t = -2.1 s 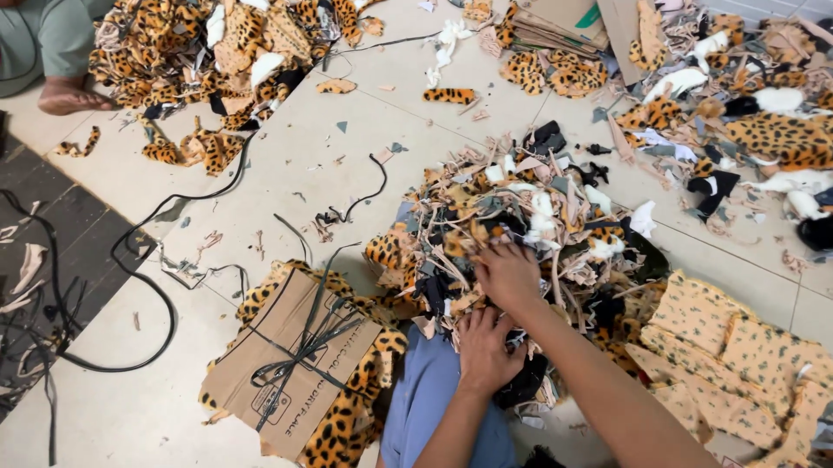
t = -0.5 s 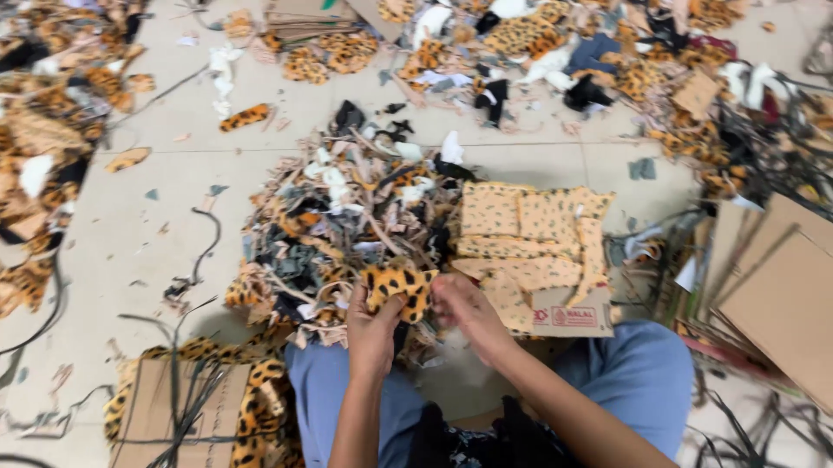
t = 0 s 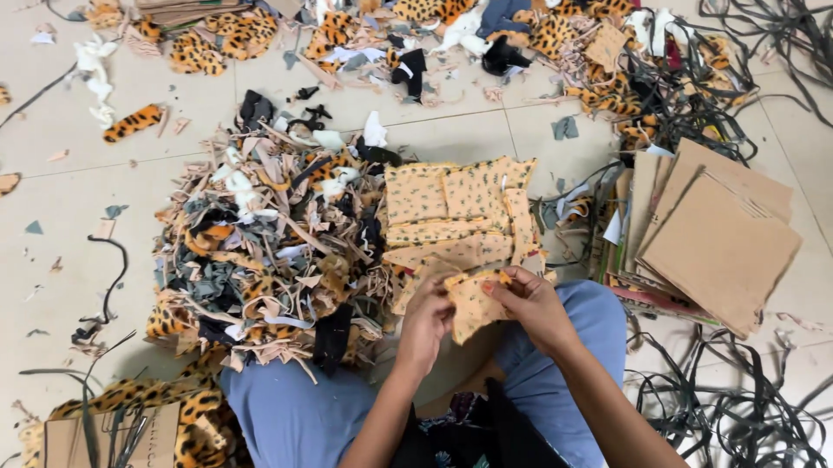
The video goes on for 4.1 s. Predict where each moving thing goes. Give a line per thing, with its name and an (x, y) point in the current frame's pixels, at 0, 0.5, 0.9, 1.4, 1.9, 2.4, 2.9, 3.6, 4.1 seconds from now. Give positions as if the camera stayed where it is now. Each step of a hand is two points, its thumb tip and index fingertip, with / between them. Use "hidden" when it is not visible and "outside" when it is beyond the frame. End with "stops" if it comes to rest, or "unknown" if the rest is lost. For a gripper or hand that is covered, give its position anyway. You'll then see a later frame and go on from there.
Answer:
small leopard-print fabric piece: (476, 302) (492, 283) (488, 285) (447, 280) stops
long leopard-print fabric piece: (169, 316) (169, 316) (169, 316) (169, 316) (169, 316) (169, 316) (167, 307) (309, 329) (372, 323)
left hand: (447, 301)/(454, 276) (475, 272)/(471, 254) (469, 268)/(462, 270) (465, 268)/(462, 268) (403, 285)/(406, 280) (206, 328)/(204, 319) (175, 313)/(177, 313) (279, 317)/(288, 298) (318, 302)/(321, 291)
right hand: (488, 289)/(490, 276) (501, 274)/(510, 255) (509, 265)/(519, 255) (504, 266)/(525, 237) (445, 295)/(442, 256) (334, 316)/(312, 293) (274, 325)/(259, 307) (302, 313)/(297, 295) (402, 333)/(413, 328)

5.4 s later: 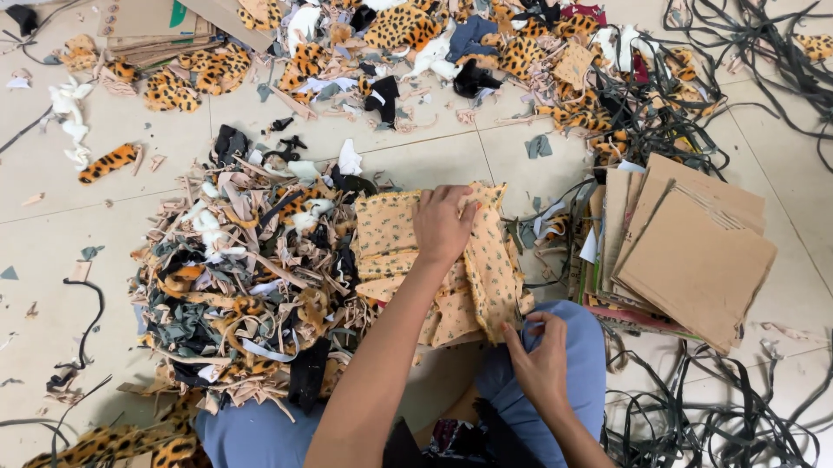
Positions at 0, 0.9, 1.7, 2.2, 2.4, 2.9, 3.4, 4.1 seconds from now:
long leopard-print fabric piece: (492, 266) (466, 269) stops
bunch of dark and mixed fabric scraps: hidden hidden hidden (248, 336) (254, 336) (247, 318) (275, 307) (364, 273)
left hand: (475, 204)/(470, 191) (424, 292)/(408, 259) (278, 354)/(238, 328) (242, 340)/(219, 334) (272, 338)/(259, 327) (193, 355)/(181, 333) (253, 357)/(168, 329) (297, 332)/(293, 321)
right hand: (508, 327)/(529, 321) (453, 280)/(451, 242) (298, 348)/(286, 297) (256, 383)/(249, 301) (265, 376)/(224, 312) (265, 300)/(269, 271) (289, 283)/(284, 257) (415, 251)/(416, 247)

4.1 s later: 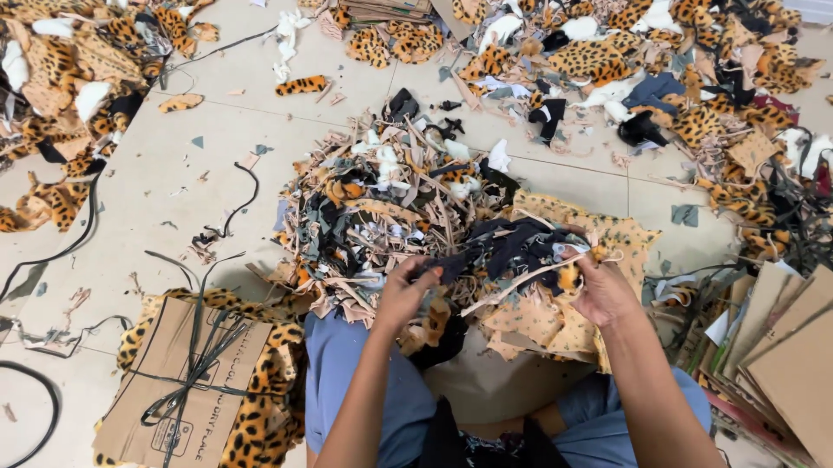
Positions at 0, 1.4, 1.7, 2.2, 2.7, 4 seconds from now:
bunch of dark and mixed fabric scraps: (514, 256) (592, 256) (585, 260) (595, 255) (600, 257) (585, 248)
left hand: (441, 280)/(439, 270) (592, 277)/(567, 243) (554, 244)/(550, 230) (587, 283)/(568, 251) (584, 272)/(548, 229) (575, 302)/(572, 271)
right hand: (565, 257)/(563, 253) (601, 289)/(612, 264) (616, 301)/(620, 295) (612, 280)/(623, 270) (646, 290)/(668, 268) (574, 273)/(574, 241)

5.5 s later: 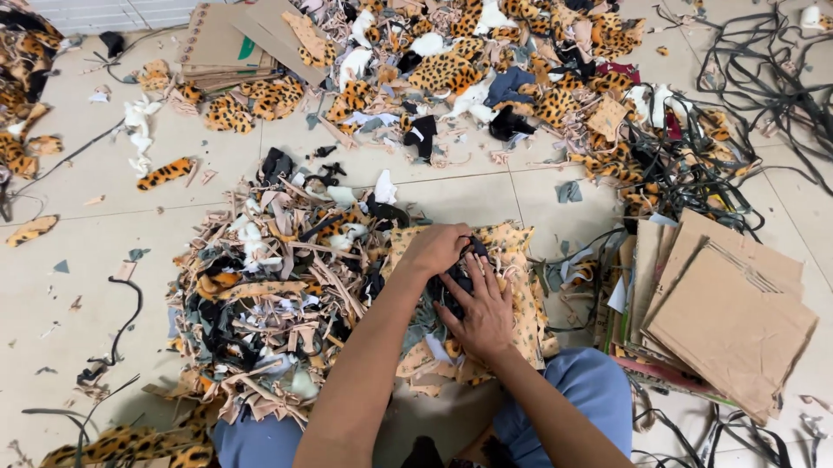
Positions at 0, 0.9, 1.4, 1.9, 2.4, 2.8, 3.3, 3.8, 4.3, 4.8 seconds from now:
left hand: (462, 238)/(467, 242) (463, 251)/(475, 256) (411, 338)/(404, 309) (430, 331)/(422, 330) (463, 347)/(461, 340) (454, 337)/(444, 324) (456, 321)/(461, 297) (456, 303)/(451, 272) (421, 311)/(420, 292) (326, 374)/(327, 367)
right hand: (437, 304)/(440, 274) (436, 300)/(446, 276) (438, 301)/(444, 271) (439, 302)/(445, 272) (438, 301)/(443, 270) (439, 300)/(441, 268) (475, 292)/(470, 259) (455, 286)/(449, 258) (460, 290)/(455, 266) (346, 401)/(335, 362)

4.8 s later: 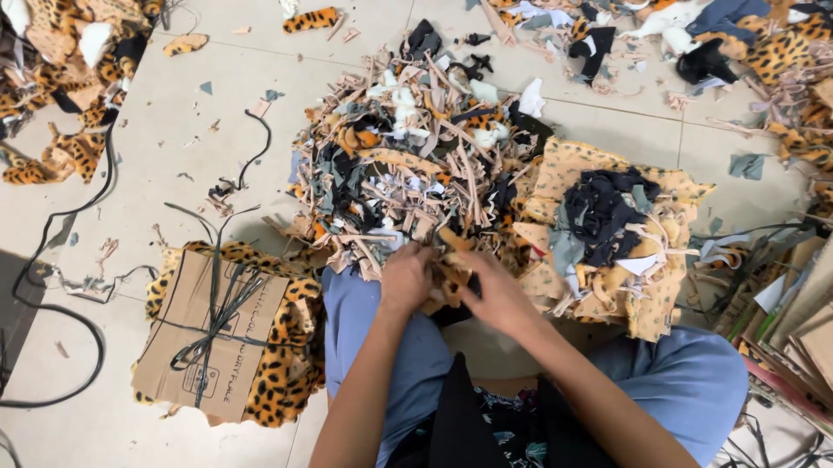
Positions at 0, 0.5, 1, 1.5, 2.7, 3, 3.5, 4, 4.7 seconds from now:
black fabric piece: hidden hidden (449, 223) (430, 213) stops
orange leopard-print fur scrap: (450, 266) (429, 277) (432, 273) (407, 277) (334, 256) stops
narrow leopard-print fabric strip: (404, 160) (404, 160) (404, 160) (404, 160) (404, 160) (401, 160) (416, 226) (450, 236) hidden
crumpled leopard-print fabric scrap: hidden hidden hidden hidden hidden hidden (344, 155) (344, 155) (363, 173)
left hand: (429, 265)/(430, 258) (388, 240)/(387, 230) (420, 274)/(419, 267) (418, 246)/(417, 267) (360, 166)/(363, 171) (370, 152)/(374, 156) (452, 293)/(444, 303) (428, 288)/(431, 282) (392, 209)/(396, 210)
right hand: (458, 292)/(457, 254) (454, 309)/(462, 258) (465, 241)/(482, 188) (449, 270)/(451, 230) (454, 291)/(446, 268) (455, 291)/(447, 269) (447, 251)/(445, 236) (465, 258)/(461, 242) (443, 282)/(442, 252)

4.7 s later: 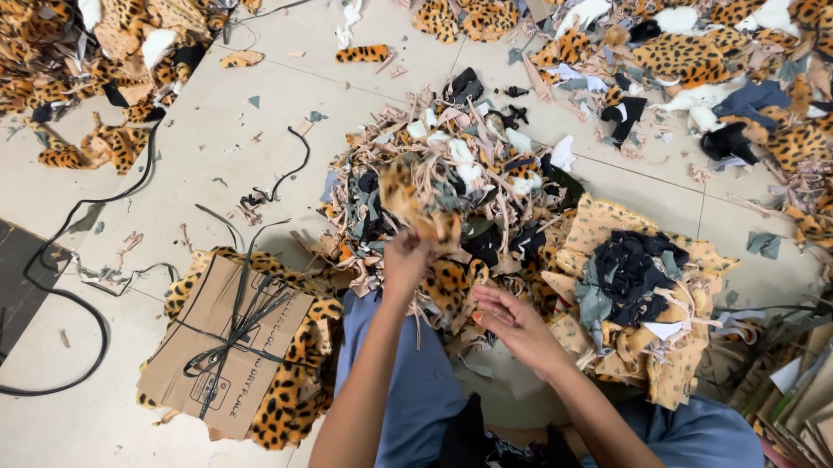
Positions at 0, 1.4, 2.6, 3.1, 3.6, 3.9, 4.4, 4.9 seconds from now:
orange leopard-print fur scrap: (450, 289) (466, 299) (658, 312) (670, 365) (726, 342) (559, 325) (425, 284) (425, 284)
white fluffy fabric scrap: (469, 172) (469, 172) (469, 172) (469, 172) (469, 172) (469, 172) (542, 194) (485, 211)
left hand: (428, 241)/(432, 243) (452, 282)/(439, 280) (585, 334)/(557, 301) (578, 354)/(580, 352) (655, 310)/(624, 316) (515, 309)/(492, 310) (497, 218)/(460, 169) (429, 234)/(432, 219)
right hand: (476, 321)/(475, 290) (463, 290)/(462, 283) (626, 308)/(626, 299) (617, 343)/(623, 294) (655, 331)/(669, 324) (561, 339)/(565, 302) (492, 279)/(498, 246) (458, 254)/(480, 199)

